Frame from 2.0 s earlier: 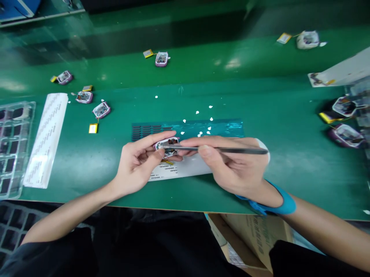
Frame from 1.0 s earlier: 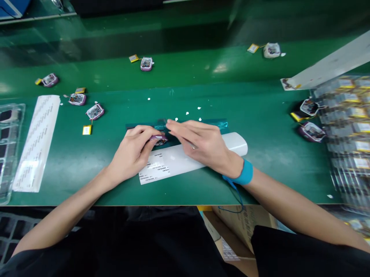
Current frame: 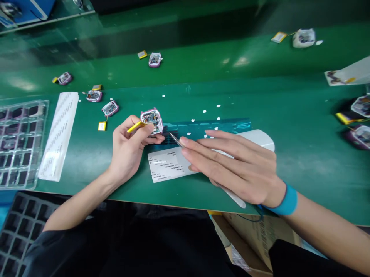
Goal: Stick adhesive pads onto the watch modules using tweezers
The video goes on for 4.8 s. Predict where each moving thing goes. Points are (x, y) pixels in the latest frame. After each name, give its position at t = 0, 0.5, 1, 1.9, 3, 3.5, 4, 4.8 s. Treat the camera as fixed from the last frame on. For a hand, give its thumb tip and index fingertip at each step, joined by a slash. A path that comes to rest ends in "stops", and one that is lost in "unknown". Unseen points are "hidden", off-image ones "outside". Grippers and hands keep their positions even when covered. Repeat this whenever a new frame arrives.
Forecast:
metal tweezers: (205, 169) (197, 172) (197, 170) (194, 160) (201, 170) (195, 169) (201, 162) (200, 172)
purple watch module with battery: (151, 122) (159, 129) (161, 127) hidden (113, 71) stops
purple watch module with battery: (155, 59) (155, 59) (155, 59) (137, 63) (176, 152) (172, 154) (177, 156) (178, 156)
left hand: (158, 124)/(146, 131) (164, 132)/(151, 137) (170, 128)/(159, 130) (141, 62)/(139, 58) (180, 148)/(173, 144) (177, 152)/(175, 148) (183, 151)/(186, 148) (187, 154)/(188, 149)
right hand: (192, 164)/(175, 163) (184, 165)/(173, 162) (187, 164)/(174, 158) (189, 160)/(178, 152) (196, 151)/(186, 148) (205, 151)/(183, 152) (207, 145)/(187, 145) (201, 154)/(181, 144)

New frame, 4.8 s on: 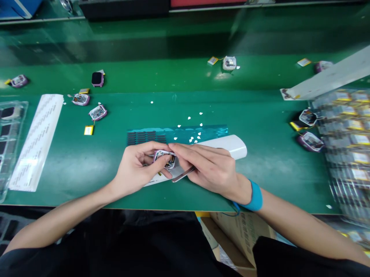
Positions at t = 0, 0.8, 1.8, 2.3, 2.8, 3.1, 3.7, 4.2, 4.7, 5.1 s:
metal tweezers: (185, 174) (184, 176) (188, 176) (183, 190) (184, 182) (193, 155) (187, 147) (231, 135) (196, 136) (194, 139)
purple watch module with battery: (165, 159) (163, 156) (164, 157) (165, 159) (165, 157) (167, 161) (168, 162) (167, 151) stops
left hand: (173, 157)/(174, 152) (175, 154)/(164, 148) (170, 156)/(163, 153) (171, 157)/(164, 156) (169, 156)/(164, 153) (171, 161)/(167, 158) (172, 162)/(164, 159) (177, 149)/(159, 148) stops
right hand: (187, 157)/(167, 147) (185, 155)/(170, 147) (183, 154)/(170, 153) (187, 168)/(172, 153) (187, 159)/(174, 150) (170, 155)/(171, 154) (168, 156)/(173, 156) (222, 107)/(198, 143) (179, 143)/(186, 150) (177, 144)/(184, 151)

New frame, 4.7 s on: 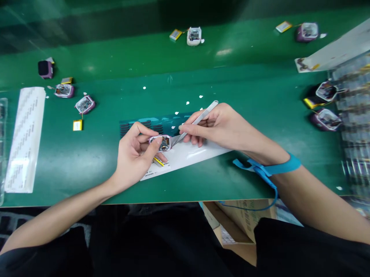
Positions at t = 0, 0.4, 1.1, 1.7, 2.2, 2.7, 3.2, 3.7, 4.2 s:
metal tweezers: (195, 123) (193, 126) (195, 124) (202, 121) (204, 123) (206, 124) (189, 141) (186, 136) (188, 121)
purple watch module with battery: (160, 143) (161, 144) (162, 145) (165, 142) (165, 142) (165, 143) (142, 157) (151, 175) (152, 176)
left hand: (172, 138)/(154, 139) (173, 139)/(156, 139) (169, 140)/(157, 140) (172, 153)/(161, 137) (173, 153)/(160, 139) (170, 148)/(159, 141) (139, 157)/(147, 150) (145, 173)/(158, 173) (143, 171)/(155, 174)
right hand: (176, 133)/(185, 140) (173, 134)/(183, 141) (178, 129)/(188, 141) (185, 120)/(181, 132) (183, 124)/(181, 134) (182, 125)/(178, 137) (173, 150)/(165, 154) (171, 145)/(174, 158) (174, 124)/(166, 125)

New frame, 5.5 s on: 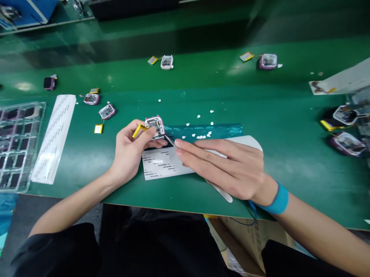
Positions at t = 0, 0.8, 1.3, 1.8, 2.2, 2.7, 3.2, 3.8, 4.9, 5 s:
metal tweezers: (198, 168) (190, 179) (196, 170) (207, 160) (212, 154) hidden hidden (195, 173) stops
purple watch module with battery: (154, 128) (151, 134) (152, 132) (150, 138) (141, 134) (104, 127) (87, 79) (76, 73) stops
white watch module with battery: (167, 62) (167, 62) (167, 62) (167, 62) (167, 62) (167, 62) (167, 62) (126, 69) (169, 155) (169, 153)
left hand: (159, 127)/(152, 131) (162, 135)/(147, 142) (165, 133)/(159, 123) (169, 137)/(163, 127) (166, 133)/(159, 122) (151, 111)/(143, 103) (120, 79)/(117, 76) (142, 65)/(137, 59) (172, 148)/(178, 145) (172, 149)/(178, 145)
right hand: (192, 159)/(177, 157) (185, 169)/(172, 164) (187, 160)/(173, 157) (190, 154)/(173, 151) (194, 149)/(176, 141) unknown

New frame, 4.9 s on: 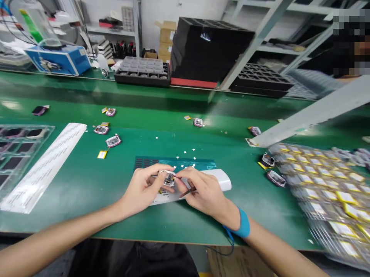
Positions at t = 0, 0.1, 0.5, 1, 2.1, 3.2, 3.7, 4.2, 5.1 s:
metal tweezers: (188, 192) (187, 194) (184, 206) (192, 193) (196, 201) (189, 204) (187, 194) (183, 202) (192, 185)
white watch module with battery: (168, 178) (167, 178) (164, 184) (169, 185) (164, 182) (165, 186) (165, 182) (165, 181) (166, 186)
left hand: (172, 172)/(174, 171) (171, 173)/(174, 172) (167, 177)/(173, 178) (174, 182)/(178, 177) (174, 182)/(174, 178) (172, 185)/(175, 182) (174, 180)/(170, 173) (173, 179)/(168, 174) (172, 186)/(174, 181)
right hand: (181, 178)/(176, 179) (182, 180)/(175, 179) (179, 184)/(171, 181) (181, 176)/(177, 173) (179, 181)/(178, 175) (181, 181)/(175, 178) (185, 174)/(174, 168) (182, 181)/(173, 175) (180, 180)/(176, 183)

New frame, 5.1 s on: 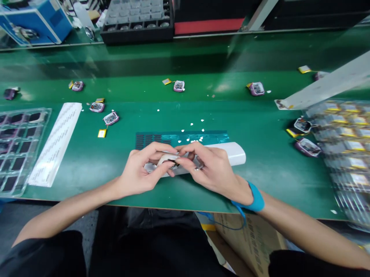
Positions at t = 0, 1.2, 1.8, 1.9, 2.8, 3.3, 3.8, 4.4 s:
metal tweezers: (195, 160) (190, 144) (215, 137) (214, 137) (209, 138) (208, 139) (197, 138) (194, 141)
white watch module with battery: (168, 162) (151, 169) (177, 155) (176, 156) (175, 157) (174, 157) (154, 140) (163, 153)
left hand: (172, 162)/(175, 157) (153, 168)/(157, 168) (182, 163)/(186, 147) (181, 164)/(185, 148) (180, 164)/(182, 148) (177, 158)/(181, 149) (153, 136)/(158, 135) (164, 154)/(170, 156)
right hand: (181, 156)/(177, 158) (183, 140)/(181, 153) (206, 132)/(193, 147) (205, 133)/(192, 147) (200, 132)/(188, 147) (198, 136)/(185, 150) (186, 140)/(179, 146) (194, 142)/(176, 139)

